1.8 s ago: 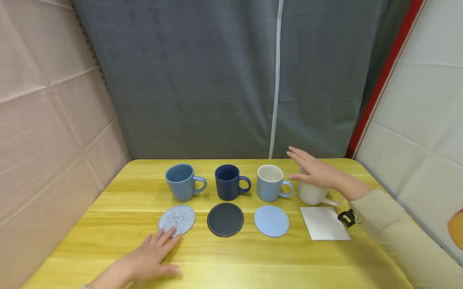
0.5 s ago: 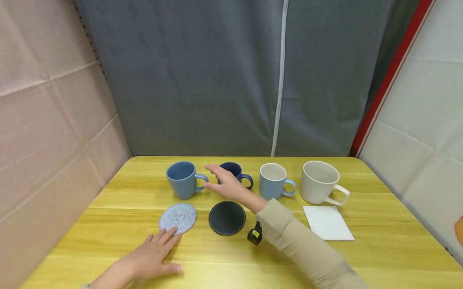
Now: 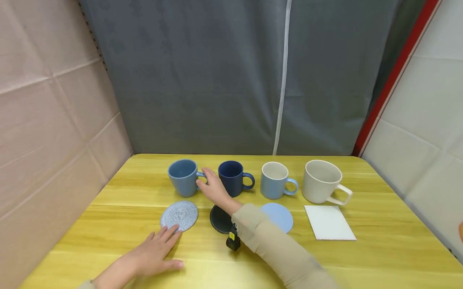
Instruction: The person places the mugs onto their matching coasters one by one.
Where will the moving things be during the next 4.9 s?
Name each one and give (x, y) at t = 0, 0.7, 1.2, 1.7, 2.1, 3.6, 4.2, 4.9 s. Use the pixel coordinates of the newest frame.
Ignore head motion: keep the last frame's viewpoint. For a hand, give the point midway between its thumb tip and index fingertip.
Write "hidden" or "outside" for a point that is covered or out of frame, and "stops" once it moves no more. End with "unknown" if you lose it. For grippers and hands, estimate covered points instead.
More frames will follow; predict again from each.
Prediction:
steel blue tapered mug: (184, 178) (184, 177) (186, 177) (186, 178) (187, 178) (183, 186) (179, 190) (176, 195)
right hand: (198, 175) (198, 176) (195, 184) (193, 188) (194, 186) (197, 195) (194, 199) (193, 203)

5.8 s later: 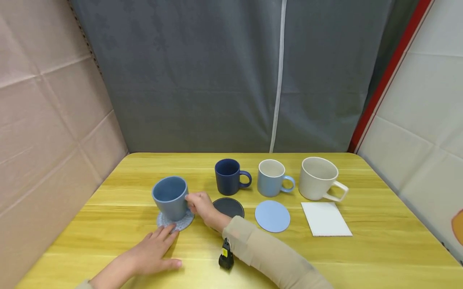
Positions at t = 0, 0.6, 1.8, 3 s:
right hand: (189, 205) (189, 206) (194, 189) unknown

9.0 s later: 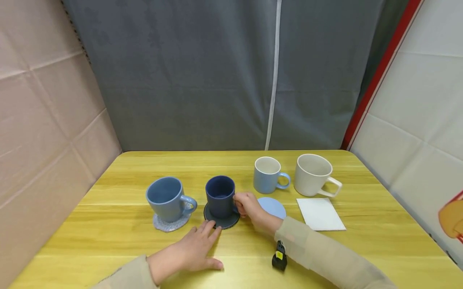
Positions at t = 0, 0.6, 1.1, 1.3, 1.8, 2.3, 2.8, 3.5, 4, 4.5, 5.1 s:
right hand: (238, 205) (238, 207) (237, 208) (235, 206) (260, 173) (279, 167) (282, 174) (278, 181) (280, 181) (281, 184) (284, 186)

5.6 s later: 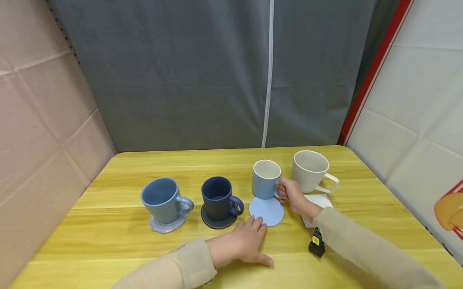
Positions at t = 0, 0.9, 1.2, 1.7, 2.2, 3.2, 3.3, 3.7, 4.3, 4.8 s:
light blue mug with white interior: (266, 179) (266, 184) (266, 186) (267, 189) (267, 192) (268, 197) stops
right hand: (283, 188) (284, 194) (285, 195) (287, 199) (288, 201) (290, 207) (290, 207) (290, 208) (289, 210) (285, 207)

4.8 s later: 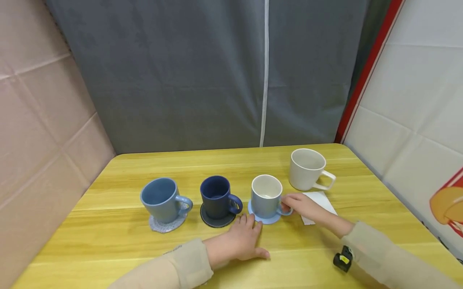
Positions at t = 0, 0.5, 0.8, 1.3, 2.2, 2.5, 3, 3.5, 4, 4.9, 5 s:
left hand: (266, 242) (268, 243) (279, 252) (314, 255) (323, 243) stops
right hand: (283, 205) (293, 189) (308, 172) (329, 158) (325, 178) (330, 178) (331, 177) (333, 178) stops

